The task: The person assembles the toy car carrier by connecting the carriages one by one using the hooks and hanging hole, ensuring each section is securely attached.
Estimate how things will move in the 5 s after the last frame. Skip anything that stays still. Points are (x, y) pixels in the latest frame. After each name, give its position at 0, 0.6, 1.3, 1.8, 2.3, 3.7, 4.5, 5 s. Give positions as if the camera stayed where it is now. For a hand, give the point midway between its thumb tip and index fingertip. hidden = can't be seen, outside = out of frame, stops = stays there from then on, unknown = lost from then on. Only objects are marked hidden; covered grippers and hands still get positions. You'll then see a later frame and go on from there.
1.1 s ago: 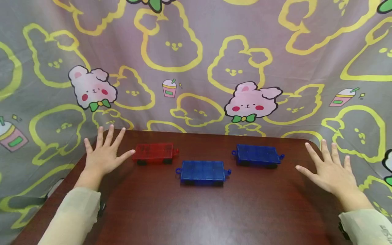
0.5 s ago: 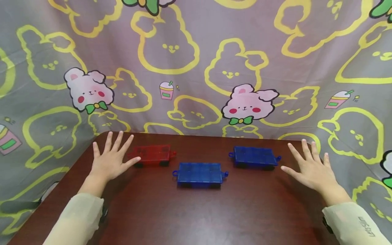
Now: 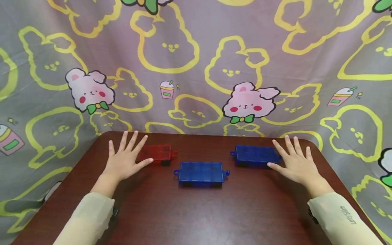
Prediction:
translucent blue toy carriage: (257, 156) (257, 156) (257, 156) (253, 156) (256, 158) (254, 171) stops
left hand: (148, 148) (171, 156) (193, 170) (194, 173) (195, 174) unknown
right hand: (271, 152) (257, 153) (250, 157) (250, 156) (254, 159) (252, 172) (250, 174) (250, 175)

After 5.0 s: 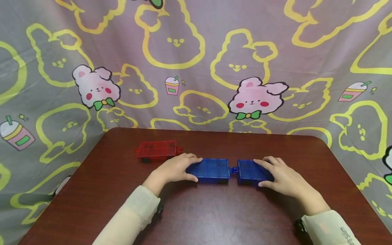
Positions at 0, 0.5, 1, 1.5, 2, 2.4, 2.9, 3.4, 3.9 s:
translucent red toy carriage: (157, 150) (157, 150) (157, 150) (158, 150) (157, 150) (157, 150) (158, 156) (159, 162) (160, 163)
left hand: (200, 170) (201, 170) (183, 154) (168, 149) (168, 149) (167, 150) (168, 157) (168, 164) (170, 166)
right hand: (256, 172) (255, 171) (236, 165) (212, 168) stops

